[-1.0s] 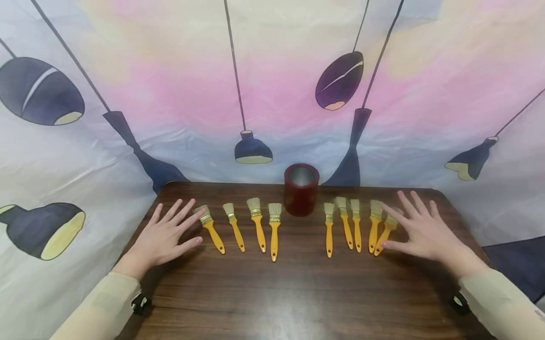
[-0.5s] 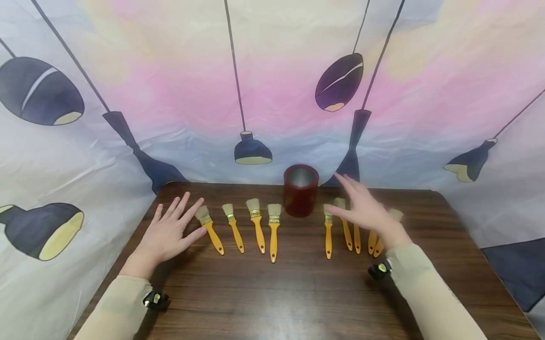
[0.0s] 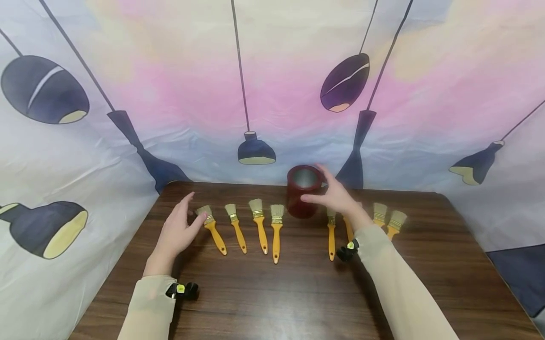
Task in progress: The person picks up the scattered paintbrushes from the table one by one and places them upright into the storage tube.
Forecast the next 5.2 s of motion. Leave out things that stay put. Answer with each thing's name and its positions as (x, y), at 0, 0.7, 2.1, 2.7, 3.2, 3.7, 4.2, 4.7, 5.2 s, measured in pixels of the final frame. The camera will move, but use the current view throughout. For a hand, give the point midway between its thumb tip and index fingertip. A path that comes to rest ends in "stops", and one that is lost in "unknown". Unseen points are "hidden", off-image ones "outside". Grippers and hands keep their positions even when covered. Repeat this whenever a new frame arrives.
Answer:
dark red storage tube: (304, 192) (309, 197) (312, 206) stops
yellow-handled paintbrush: (213, 230) (213, 230) (209, 227) (208, 222) (215, 205) (243, 182) (280, 159) (309, 177) (310, 191)
left hand: (191, 203) (190, 204) (201, 221) (199, 221) (209, 200) (238, 179) (273, 155) (302, 172) (303, 183)
right hand: (302, 179) (307, 183) (312, 195) stops

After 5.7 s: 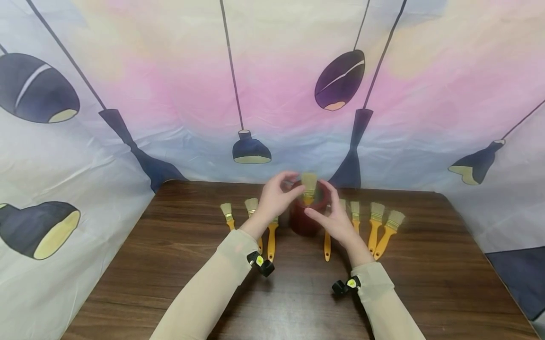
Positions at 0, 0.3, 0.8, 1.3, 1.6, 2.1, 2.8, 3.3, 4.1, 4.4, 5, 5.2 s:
narrow yellow-handled paintbrush: (231, 224) (231, 224) (231, 224) (231, 224) (227, 228) (224, 227) (223, 222) (222, 213) (220, 203) (222, 202) (259, 164) (278, 162)
left hand: (296, 181) (288, 179) (249, 187) (222, 213) (224, 217) (220, 221) (219, 222) (216, 214) (213, 200) (215, 198) (250, 160) (268, 156)

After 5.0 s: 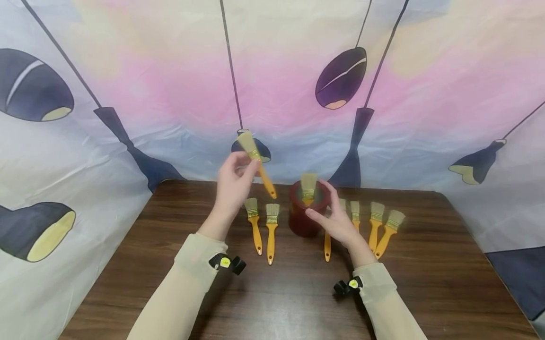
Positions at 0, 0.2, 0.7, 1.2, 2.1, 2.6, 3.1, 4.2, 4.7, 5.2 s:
narrow yellow-handled paintbrush: (259, 164) (279, 162) (298, 173) (302, 192) (305, 198) stops
yellow-handled paintbrush: (255, 226) (255, 226) (255, 226) (255, 226) (255, 226) (255, 226) (255, 226) (254, 226) (248, 225) (241, 221)
left hand: (249, 160) (268, 155) (287, 167) (292, 184) (292, 186) (274, 179) (242, 198) (246, 218) (241, 218) (235, 218)

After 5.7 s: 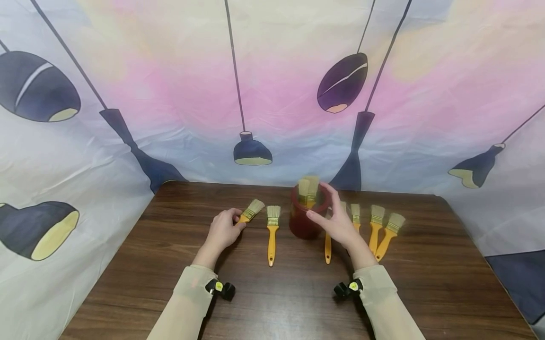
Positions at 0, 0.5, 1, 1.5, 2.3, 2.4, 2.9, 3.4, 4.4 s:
yellow-handled paintbrush: (242, 222) (241, 211) (244, 204) (248, 200) (285, 164) (293, 164) (303, 189) (306, 200) (305, 201)
left hand: (236, 219) (237, 207) (238, 199) (239, 199) (273, 155) (279, 154) (292, 181) (293, 192) (288, 187)

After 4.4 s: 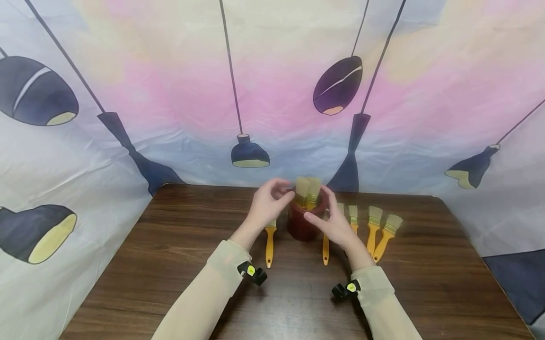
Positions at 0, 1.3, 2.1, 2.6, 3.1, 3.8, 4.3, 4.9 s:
yellow-handled paintbrush: (270, 237) (270, 236) (262, 229) (261, 230) (260, 224) (260, 209) (262, 187) (301, 176)
left hand: (286, 189) (263, 224) (258, 227) (258, 227) (258, 220) (259, 201) (257, 181) (293, 163)

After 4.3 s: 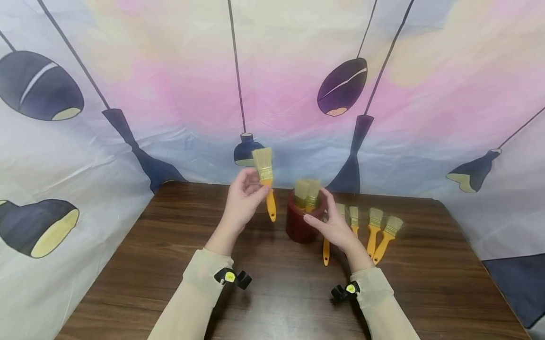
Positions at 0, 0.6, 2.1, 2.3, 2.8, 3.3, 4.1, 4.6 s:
dark red storage tube: (304, 215) (304, 216) (304, 217) (304, 216) (302, 218) (287, 223) (283, 219) (283, 219)
yellow-handled paintbrush: (267, 185) (311, 175) (311, 197) (311, 197) (282, 210) stops
left hand: (260, 181) (296, 163) (309, 187) (309, 183) (279, 178) (265, 194) (273, 202) (273, 203)
right hand: (306, 202) (306, 202) (305, 202) (306, 201) (304, 204) (295, 212) (294, 206) (332, 206)

